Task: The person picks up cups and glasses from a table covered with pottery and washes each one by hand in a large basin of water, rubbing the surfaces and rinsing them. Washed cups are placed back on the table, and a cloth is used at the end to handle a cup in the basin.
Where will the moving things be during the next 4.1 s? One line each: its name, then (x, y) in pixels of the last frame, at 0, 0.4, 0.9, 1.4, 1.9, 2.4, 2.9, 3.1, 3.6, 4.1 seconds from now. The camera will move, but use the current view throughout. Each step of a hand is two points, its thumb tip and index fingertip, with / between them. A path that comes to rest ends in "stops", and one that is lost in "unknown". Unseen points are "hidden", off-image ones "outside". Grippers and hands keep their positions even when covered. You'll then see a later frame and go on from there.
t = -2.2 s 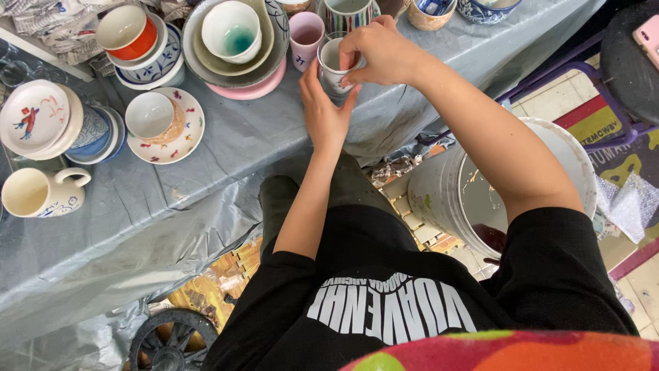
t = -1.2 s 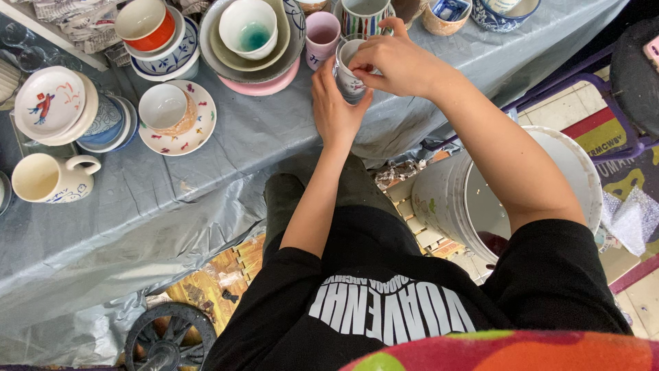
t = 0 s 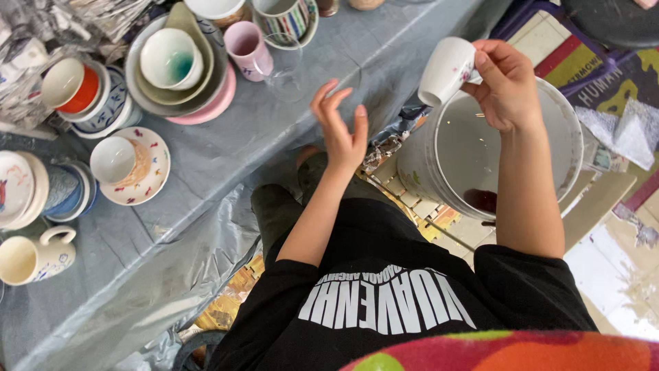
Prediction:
small white floral cup: (446, 71) (496, 135) (457, 152) (450, 143) (444, 134) (449, 141) (452, 151) (450, 153) (495, 147) (515, 139)
left hand: (360, 106)/(344, 87) (506, 119)/(486, 110) (458, 129)/(447, 134) (465, 124)/(460, 137) (465, 134)/(462, 136) (466, 158)/(471, 152) (454, 141)/(444, 137) (440, 151)/(440, 147) (461, 126)/(456, 129) (463, 152)/(462, 149)
right hand: (481, 55)/(474, 52) (510, 110)/(492, 112) (445, 149)/(448, 151) (437, 157)/(446, 128) (439, 156)/(447, 125) (442, 161)/(447, 130) (439, 157)/(448, 155) (437, 158)/(450, 158) (492, 169)/(501, 137) (513, 167)/(519, 130)

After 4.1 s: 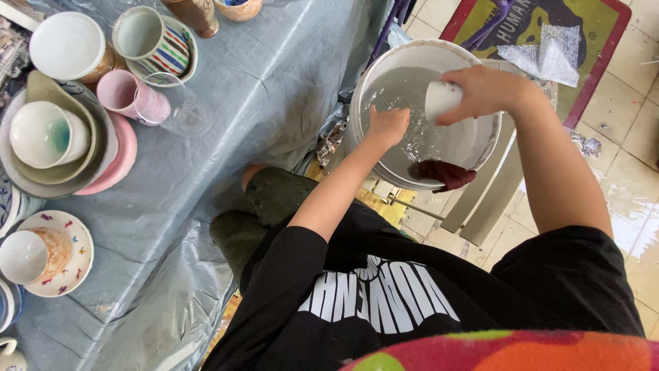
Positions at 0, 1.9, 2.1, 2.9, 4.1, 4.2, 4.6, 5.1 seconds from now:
small white floral cup: (443, 101) hidden hidden hidden outside stops
clear glass tumbler: (173, 105) (173, 105) (173, 105) (378, 54) hidden hidden hidden hidden
left hand: (406, 123)/(404, 120) (428, 103)/(424, 101) (432, 100)/(420, 83) (406, 112)/(403, 110) (415, 89)/(407, 99) (413, 88)/(413, 102) (416, 97)/(401, 113) (410, 86)/(400, 106)

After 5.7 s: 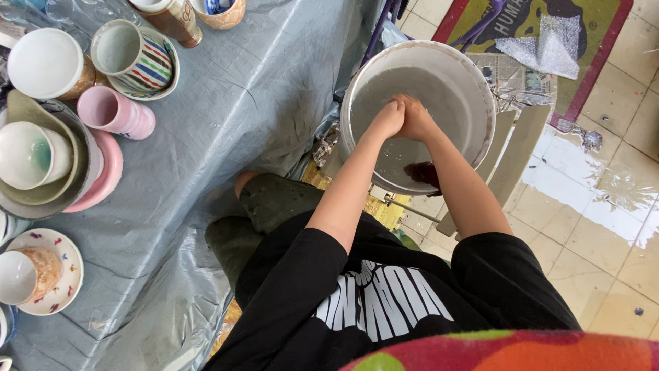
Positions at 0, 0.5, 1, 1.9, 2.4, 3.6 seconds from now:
clear glass tumbler: hidden (402, 106) (399, 117) (427, 98) (465, 76) (426, 116)
left hand: (406, 97)/(406, 105) (385, 86)/(393, 102) (386, 121)/(382, 116) (389, 82)/(396, 103) (401, 95)/(397, 98) (410, 75)/(414, 99)
right hand: (386, 130)/(385, 98) (395, 118)/(398, 96) (391, 135)/(400, 105) (421, 112)/(438, 77) (456, 100)/(481, 58) (442, 84)/(415, 96)

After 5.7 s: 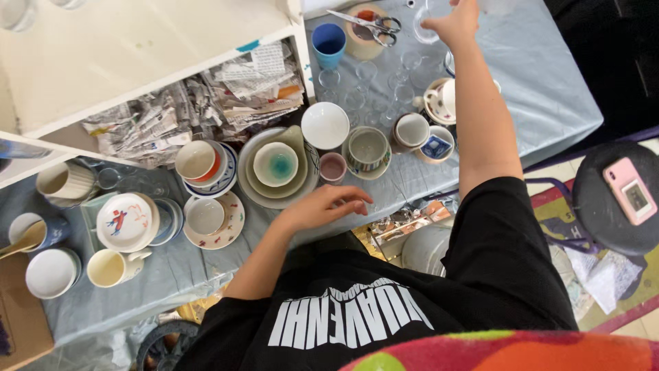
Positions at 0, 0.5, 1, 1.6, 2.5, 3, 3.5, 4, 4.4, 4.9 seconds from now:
white cup with blue base and leaf pattern: hidden outside outside (245, 9) (338, 106) (330, 114) (333, 112) (367, 119) (421, 163) (520, 236)
white cup with small blue motif: hidden outside outside (249, 28) (333, 130) (325, 132) (330, 128) (363, 133) (385, 168) (412, 209)
tall clear drinking glass: hidden hidden hidden outside (523, 19) (462, 42) (445, 50) (461, 36) (461, 36) hidden
left hand: (359, 206)/(368, 202) (241, 86)/(222, 60) (280, 3)/outside (280, 30)/outside (358, 136)/(324, 92) (349, 144)/(312, 102) (350, 143)/(318, 101) (378, 151)/(351, 103) (414, 193)/(403, 141) (416, 215)/(405, 177)

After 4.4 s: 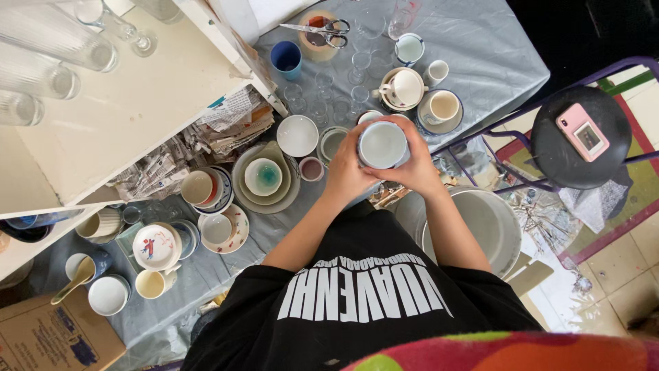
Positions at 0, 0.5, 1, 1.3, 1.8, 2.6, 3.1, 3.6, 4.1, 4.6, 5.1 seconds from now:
white cup with blue base and leaf pattern: (382, 144) (482, 188) (501, 223) (495, 225) (444, 203) (457, 208) (440, 208) (451, 205) (449, 207) (444, 209) (444, 213)
white cup with small blue motif: (350, 157) (380, 187) (386, 146) (382, 151) stops
left hand: (387, 167)/(368, 123) (394, 183)/(377, 153) (396, 132)/(380, 128) (383, 138)/(365, 118) (435, 208)/(440, 201) (451, 203)/(454, 185) (451, 186)/(453, 192) (457, 186)/(455, 194) (456, 180)/(443, 186) (452, 186)/(443, 193) (455, 192)/(444, 194)
right hand: (366, 170)/(383, 118) (465, 194)/(498, 168) (474, 221)/(518, 212) (489, 222)/(509, 210) (445, 203)/(451, 183) (453, 210)/(463, 192) (427, 204)/(446, 187) (449, 193)/(457, 190) (434, 209)/(452, 190) (429, 214)/(449, 194) (436, 202)/(445, 193)

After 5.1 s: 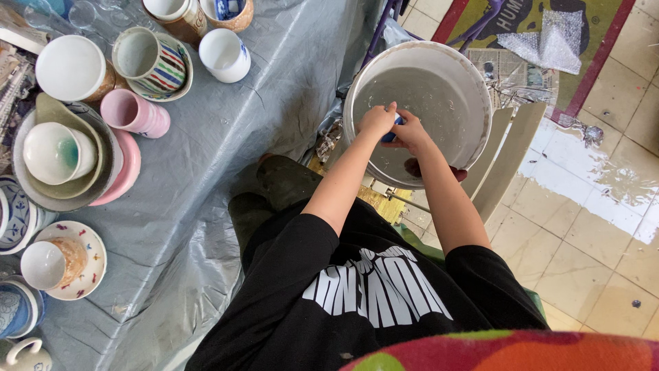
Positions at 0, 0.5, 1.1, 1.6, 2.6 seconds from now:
white cup with blue base and leaf pattern: (392, 129) (407, 117) (433, 96) (429, 104) (445, 124)
left hand: (394, 102)/(387, 113) (390, 130)/(390, 128) (418, 74)/(423, 90) (414, 89)/(425, 93) (407, 137)/(414, 116)
right hand: (379, 121)/(385, 109) (384, 149)/(392, 115) (424, 122)/(439, 76) (416, 124)/(437, 83) (432, 132)/(450, 104)

